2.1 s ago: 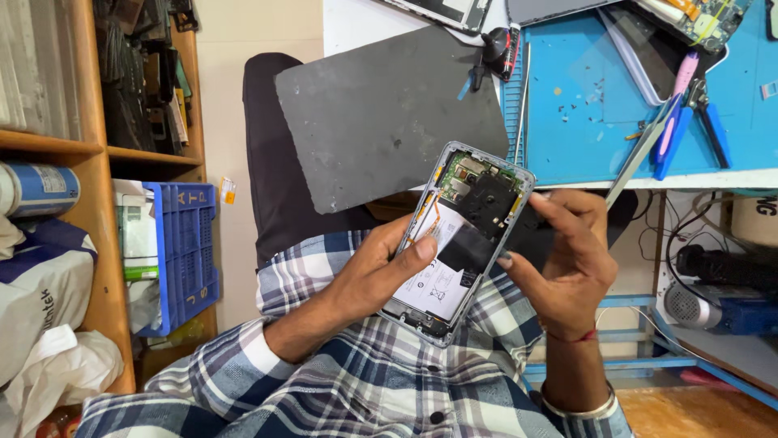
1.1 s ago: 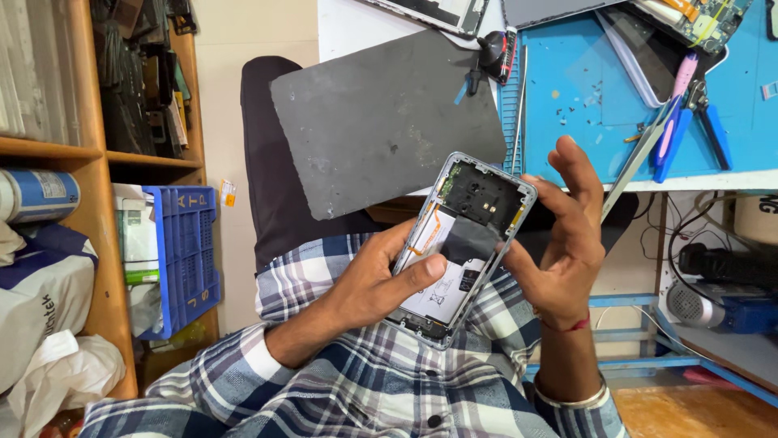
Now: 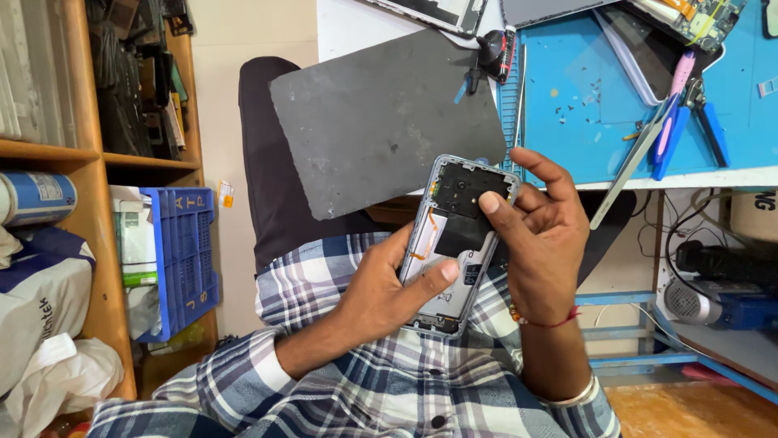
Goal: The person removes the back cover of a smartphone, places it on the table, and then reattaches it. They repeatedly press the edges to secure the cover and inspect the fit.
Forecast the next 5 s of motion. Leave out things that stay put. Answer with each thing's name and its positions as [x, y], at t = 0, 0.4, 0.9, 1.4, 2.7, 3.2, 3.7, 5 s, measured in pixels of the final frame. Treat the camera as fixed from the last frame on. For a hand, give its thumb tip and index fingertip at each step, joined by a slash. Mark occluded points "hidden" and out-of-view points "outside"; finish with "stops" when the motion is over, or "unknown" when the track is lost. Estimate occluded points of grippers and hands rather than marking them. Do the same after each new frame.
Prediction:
opened smartphone body with exposed battery: [457, 246] [457, 248] [451, 264] [427, 283] [425, 284] [436, 284] [432, 284] [412, 291]
blue-grey phone frame: [457, 246] [457, 248] [451, 264] [427, 280] [425, 281] [435, 281] [432, 280] [412, 288]
black motherboard cover plate: [467, 201] [464, 203] [461, 224] [433, 250] [434, 244] [440, 248] [439, 248] [414, 253]
left hand: [452, 268]/[459, 231] [455, 271]/[456, 229] [436, 248]/[445, 261] [413, 236]/[424, 221] [401, 226]/[418, 227] [415, 241]/[427, 229] [416, 238]/[426, 230] [368, 229]/[393, 238]
right hand: [488, 199]/[515, 151] [481, 200]/[513, 147] [469, 213]/[504, 153] [452, 235]/[465, 199] [479, 219]/[469, 228] [462, 228]/[453, 216] [461, 231]/[453, 222] [455, 235]/[447, 234]

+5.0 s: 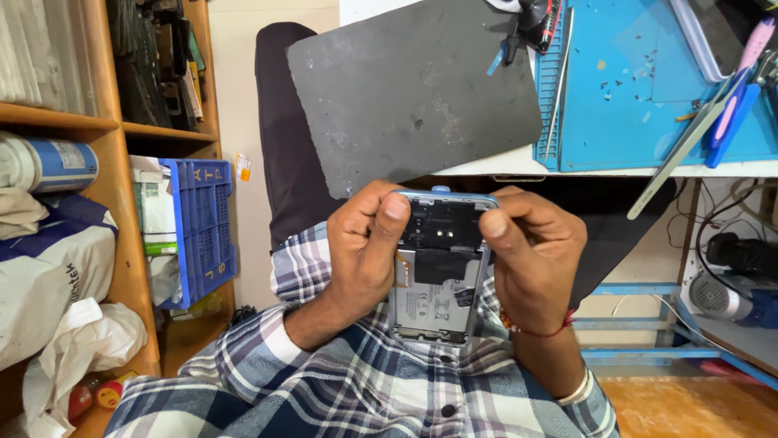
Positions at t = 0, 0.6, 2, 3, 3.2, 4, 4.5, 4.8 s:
opened smartphone body with exposed battery: [439, 270] [469, 291] [436, 303] [435, 301] [434, 302] [430, 298] [430, 295] [427, 291]
blue-grey phone frame: [439, 268] [470, 297] [436, 302] [435, 299] [434, 300] [431, 296] [430, 292] [427, 289]
black motherboard cover plate: [442, 231] hidden [442, 280] [444, 281] [443, 279] [437, 276] [441, 271] [438, 264]
left hand: [396, 205]/[420, 215] [420, 316]/[447, 272] [415, 257]/[432, 265] [434, 253]/[433, 262] [433, 249]/[429, 261] [432, 255]/[431, 255] [432, 254]/[431, 248] [435, 243]/[436, 242]
right hand: [487, 214]/[477, 213] [547, 313]/[506, 281] [472, 261]/[457, 261] [469, 259]/[460, 258] [467, 256]/[455, 263] [452, 259]/[452, 253] [469, 251]/[456, 239] [463, 246]/[452, 234]

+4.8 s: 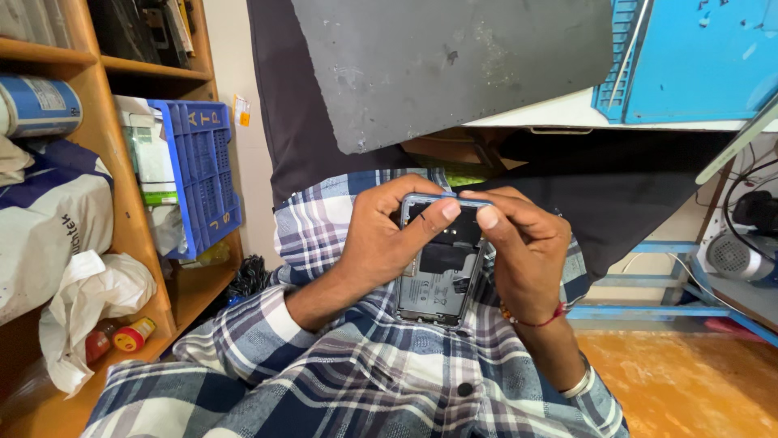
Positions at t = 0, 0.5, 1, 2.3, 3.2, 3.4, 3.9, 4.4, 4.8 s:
opened smartphone body with exposed battery: [440, 262] [440, 264] [450, 239] [492, 121] [489, 159] [485, 155] [480, 157] [481, 154] [482, 150]
blue-grey phone frame: [440, 259] [440, 262] [450, 236] [492, 121] [489, 168] [490, 159] [485, 161] [479, 159] [478, 153]
black motherboard cover plate: [453, 231] [453, 234] [458, 200] [478, 31] [497, 120] [490, 102] [488, 109] [661, 69] [714, 22]
left hand: [452, 208]/[452, 206] [455, 211]/[452, 210] [450, 171]/[450, 172] [364, 2]/outside [391, 33]/[572, 50] [380, 26]/[562, 35] [374, 18]/[543, 28] [379, 20]/[547, 29] [371, 14]/[557, 2]
right hand: [485, 212]/[471, 196] [485, 215]/[473, 201] [493, 230]/[477, 198] [570, 93]/outside [496, 132]/outside [466, 148]/outside [499, 150]/[511, 88] [656, 89]/[659, 70] [696, 103]/[707, 53]

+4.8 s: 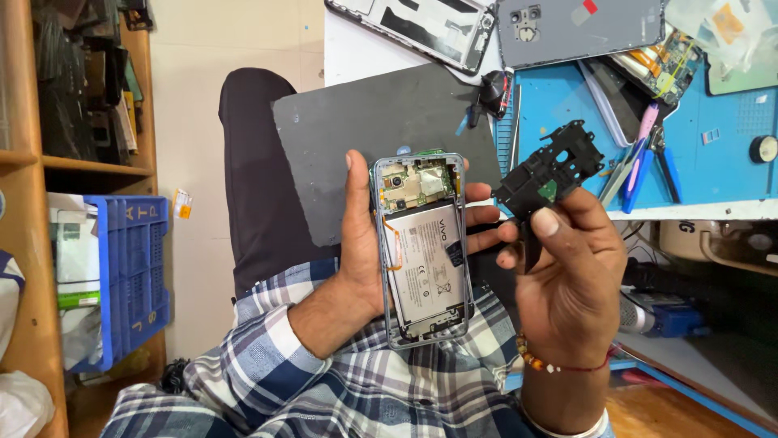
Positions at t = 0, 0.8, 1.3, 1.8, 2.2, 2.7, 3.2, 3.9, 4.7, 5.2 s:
blue-grey phone frame: [423, 249] [419, 248] [417, 251] [426, 252] [424, 255] [424, 254] [428, 257] [434, 267] [428, 272] [426, 275]
black motherboard cover plate: [550, 174] [558, 194] [553, 191] [525, 197] [528, 199] [514, 190] [489, 198] [446, 216] [426, 229] [426, 228]
left hand: [342, 155]/[463, 159] [341, 156]/[459, 161] [342, 156]/[454, 172] [355, 148]/[471, 173] [355, 150]/[467, 173] [349, 156]/[463, 189] [357, 158]/[462, 182] [362, 160]/[472, 191] [357, 162]/[461, 188] [354, 161]/[470, 182]
right hand: [550, 218]/[551, 190] [565, 206]/[561, 204] [565, 203]/[571, 201] [567, 210]/[554, 194] [540, 200]/[568, 163] [530, 192]/[570, 165] [503, 200]/[529, 154] [514, 234]/[492, 190] [460, 242]/[470, 186] [426, 241]/[433, 182]

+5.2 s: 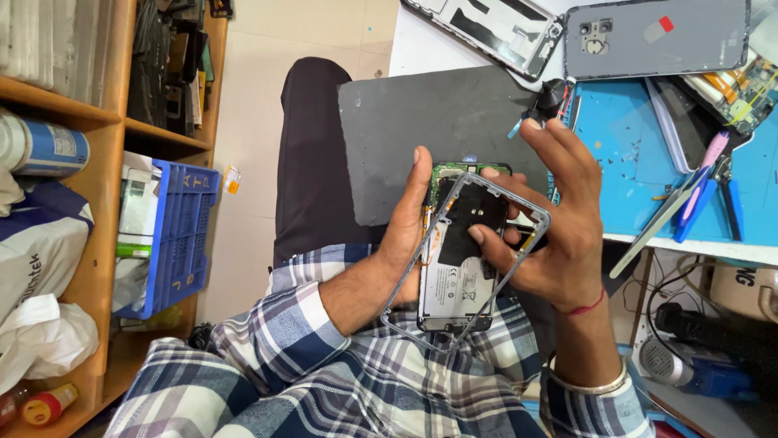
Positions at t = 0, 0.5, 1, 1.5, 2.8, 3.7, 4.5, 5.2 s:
opened smartphone body with exposed battery: [463, 247] [464, 248] [463, 248] [462, 250] [464, 211] [454, 214] [455, 203] [458, 207]
blue-grey phone frame: [464, 263] [466, 258] [467, 256] [467, 255] [465, 220] [471, 206] [468, 195] [470, 194]
black motherboard cover plate: [472, 217] [475, 209] [474, 206] [472, 205] [452, 152] [441, 149] [453, 153] [456, 152]
left hand: [410, 146]/[520, 180] [415, 150]/[511, 193] [415, 150]/[509, 193] [425, 151]/[512, 190] [381, 127]/[493, 127] [377, 131]/[475, 115] [379, 139]/[474, 127] [386, 139]/[475, 120]
right hand: [470, 230]/[486, 173] [476, 219]/[481, 160] [472, 216]/[481, 173] [503, 190]/[517, 149] [435, 300]/[499, 226] [467, 275]/[524, 214] [436, 199]/[470, 115] [438, 195]/[476, 92]

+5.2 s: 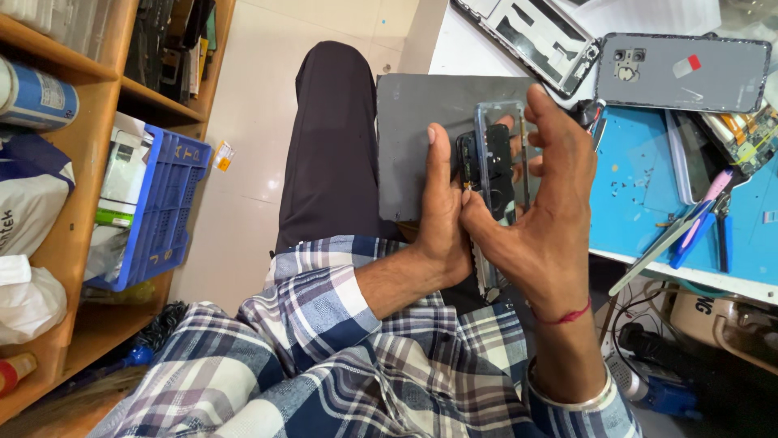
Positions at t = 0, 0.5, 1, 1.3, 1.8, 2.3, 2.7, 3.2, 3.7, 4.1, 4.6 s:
blue-grey phone frame: [504, 197] [497, 198] [497, 202] [495, 199] [492, 202] [493, 201] [492, 200] [494, 198] [491, 188] stops
black motherboard cover plate: [492, 155] [488, 146] [492, 147] [490, 145] [486, 147] stops
left hand: [426, 133]/[512, 126] [431, 132]/[504, 127] [431, 138]/[519, 143] [431, 135]/[511, 135] [439, 133]/[520, 144] [437, 134]/[519, 142] [436, 136]/[523, 139] [438, 133]/[512, 128] [429, 126]/[498, 108] [426, 128]/[512, 118] [427, 131]/[519, 129]
right hand: [473, 195]/[536, 96] [477, 198]/[531, 113] [480, 199]/[531, 111] [477, 202]/[527, 107] [477, 219]/[516, 106] [477, 227]/[513, 118] [482, 232]/[522, 123] [478, 229]/[526, 127] [488, 240]/[563, 180] [479, 225]/[556, 149] [472, 229]/[549, 145]

